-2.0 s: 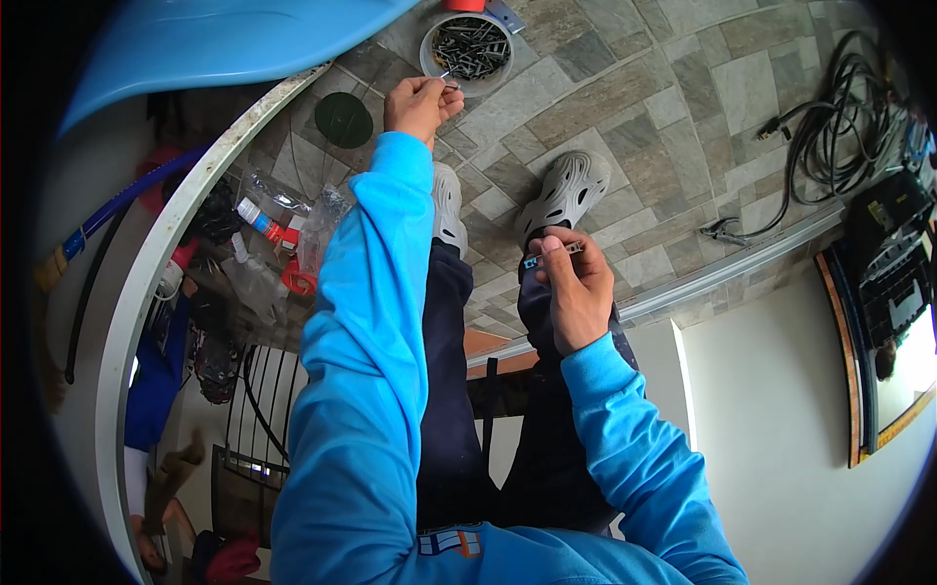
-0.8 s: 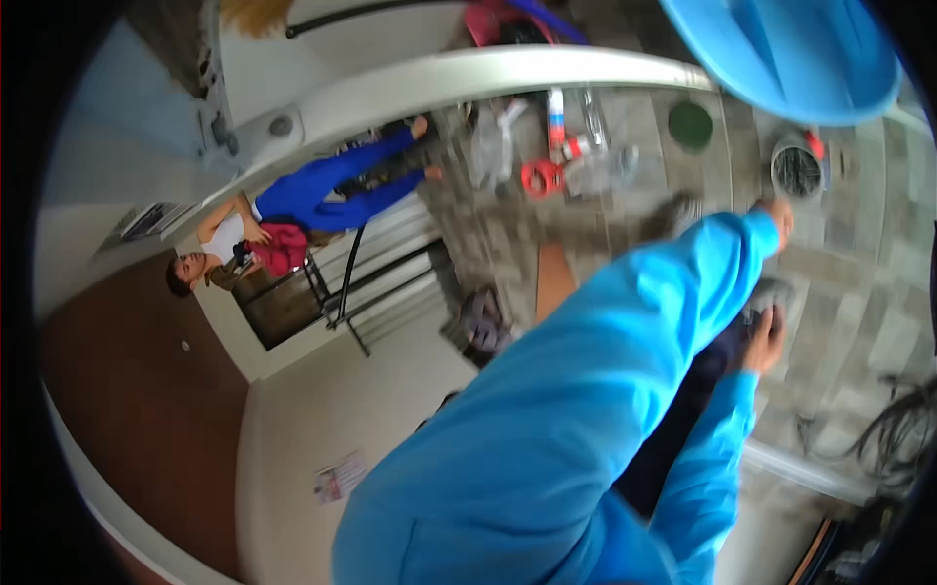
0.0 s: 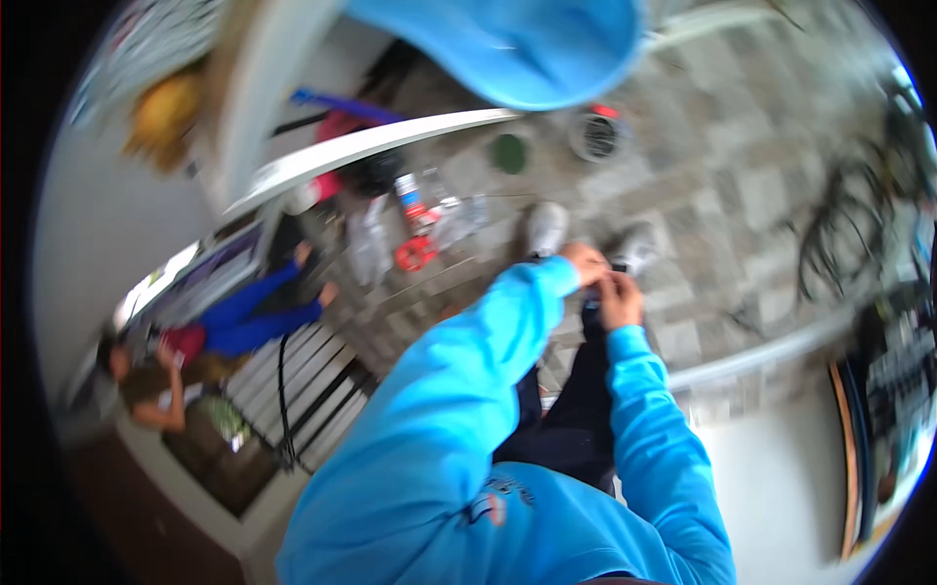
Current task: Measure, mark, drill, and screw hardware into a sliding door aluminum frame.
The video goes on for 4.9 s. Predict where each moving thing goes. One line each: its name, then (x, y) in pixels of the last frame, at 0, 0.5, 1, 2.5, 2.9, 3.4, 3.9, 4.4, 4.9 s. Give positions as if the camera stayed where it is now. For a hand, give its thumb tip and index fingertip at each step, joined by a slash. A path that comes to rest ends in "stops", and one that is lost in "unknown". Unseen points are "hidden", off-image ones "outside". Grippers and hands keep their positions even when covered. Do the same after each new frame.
white plastic tub of screws: (597, 136) (597, 136) (598, 142) (327, 528) (301, 501) (188, 216) (169, 117) (171, 125) (171, 125)
small metal latch piece: hidden (596, 297) (603, 291) (325, 543) (297, 514) hidden hidden (177, 184) (230, 245)
left hand: (608, 269)/(607, 271) (600, 224)/(595, 227) (586, 158)/(589, 167) (327, 516)/(336, 508) (299, 485)/(312, 478) (221, 266)/(247, 263) (180, 214)/(245, 174) (173, 402)/(185, 345) (220, 278)/(252, 269)
right hand: (605, 277)/(607, 275) (605, 285)/(599, 287) (617, 276)/(612, 276) (326, 543)/(317, 536) (301, 514)/(282, 501) unknown

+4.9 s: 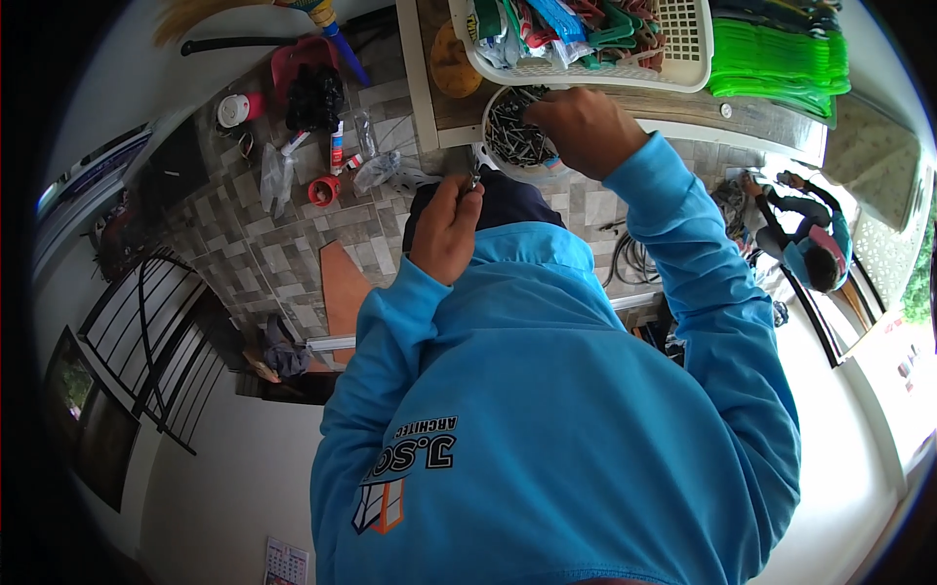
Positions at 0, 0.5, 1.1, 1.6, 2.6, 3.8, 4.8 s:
small metal latch piece: (474, 178) (491, 170) (451, 191) (407, 213) (255, 409) (223, 420) (138, 342)
small silver screw: hidden hidden hidden (437, 205) (251, 407) (220, 420) hidden
left hand: (476, 194)/(475, 194) (511, 184)/(493, 181) (468, 187)/(464, 189) (414, 230)/(420, 211) (260, 417)/(256, 404) (232, 423)/(225, 419) (138, 347)/(141, 341)
right hand: (551, 124)/(533, 114) (538, 132)/(530, 126) (543, 134)/(533, 131) (458, 213)/(452, 194) (257, 413)/(239, 397) (228, 422)/(220, 422) (133, 344)/(135, 335)

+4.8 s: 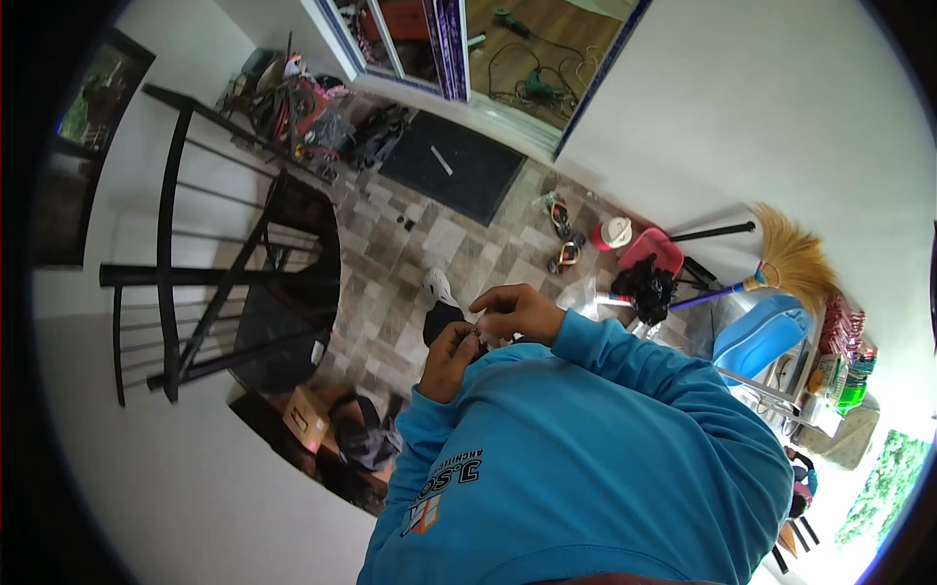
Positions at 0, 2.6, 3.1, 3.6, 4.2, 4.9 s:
small metal latch piece: (477, 329) hidden hidden hidden outside outside

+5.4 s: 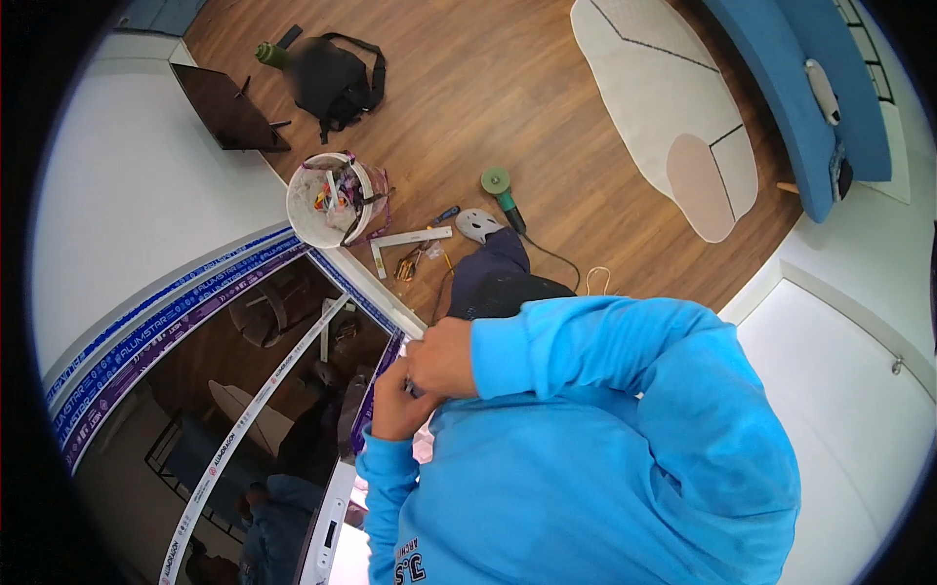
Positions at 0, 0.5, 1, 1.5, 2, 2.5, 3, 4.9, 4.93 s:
small metal latch piece: (405, 404) (380, 421) (388, 412) (387, 415) hidden hidden hidden hidden hidden
left hand: (435, 381)/(424, 372) (401, 411)/(388, 415) (409, 408)/(400, 405) (399, 407)/(392, 405) (453, 349)/(455, 317) (459, 369)/(482, 346) (447, 367)/(471, 343) (581, 422)/(586, 423) (585, 420)/(591, 420)
right hand: (446, 375)/(436, 365) (551, 281)/(543, 269) (528, 324)/(511, 306) (492, 299)/(475, 296) (404, 299)/(395, 299) (433, 287)/(427, 286) (412, 294)/(395, 296) (460, 325)/(470, 319) (464, 322)/(474, 315)

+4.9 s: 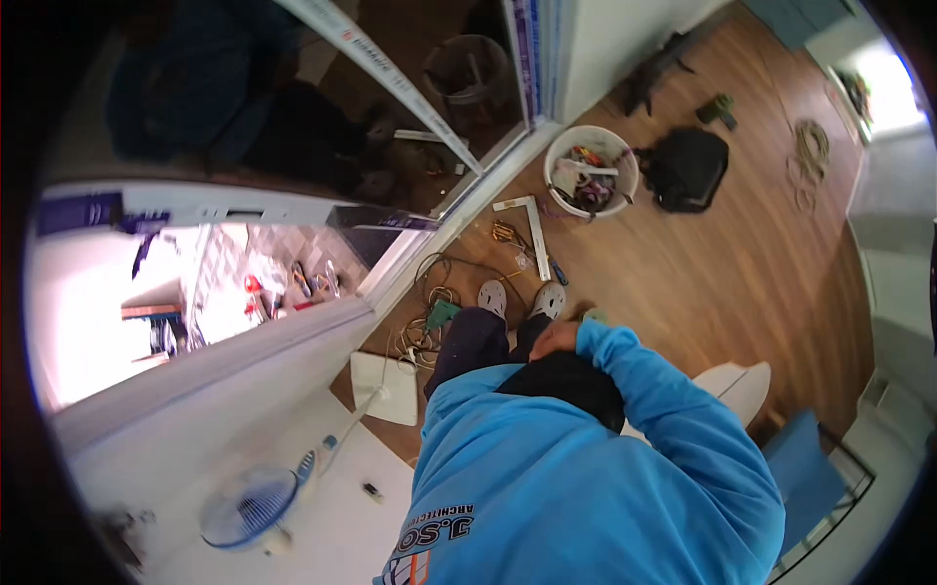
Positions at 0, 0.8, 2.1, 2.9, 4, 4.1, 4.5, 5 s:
small metal latch piece: hidden hidden hidden hidden (248, 383) (243, 374) (227, 368) (200, 365)
black and yellow screwdriver: (507, 234) (507, 234) (516, 242) (467, 267) (269, 360) (262, 348) (248, 334) (242, 327)
left hand: (429, 459)/(424, 461) (452, 494)/(449, 495) (451, 344)/(452, 342) (432, 374)/(434, 368) (250, 383)/(242, 383) (243, 376)/(236, 375) (229, 371)/(220, 369) (207, 363)/(197, 363)
right hand: (531, 355)/(529, 357) (564, 373)/(564, 370) (526, 252)/(529, 248) (472, 274)/(471, 262) (275, 374)/(252, 360) (267, 359)/(245, 346) (254, 344)/(233, 331) (229, 334)/(234, 328)

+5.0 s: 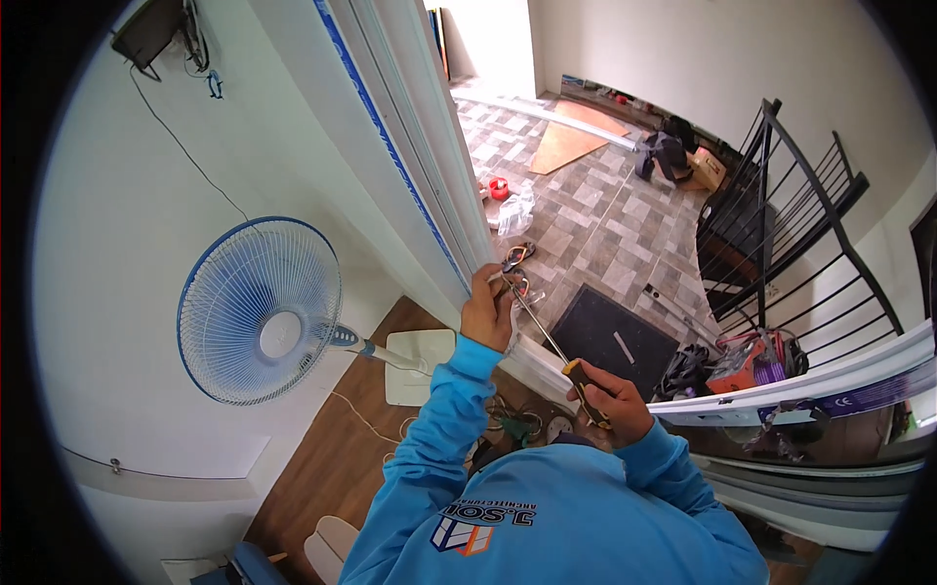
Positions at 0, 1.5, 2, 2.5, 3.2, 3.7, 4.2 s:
small metal latch piece: (501, 278) (454, 235) stops
black and yellow screwdriver: (574, 370) (533, 294) (535, 288) (540, 280) (539, 280) (541, 278) (545, 261)
left hand: (507, 294)/(505, 275) (463, 247)/(453, 237) stops
right hand: (588, 389)/(576, 365) (544, 315)/(541, 287) (549, 314)/(545, 277) (575, 289)/(573, 268) (564, 317)/(573, 275) (574, 305)/(581, 278) (595, 276)/(604, 240)

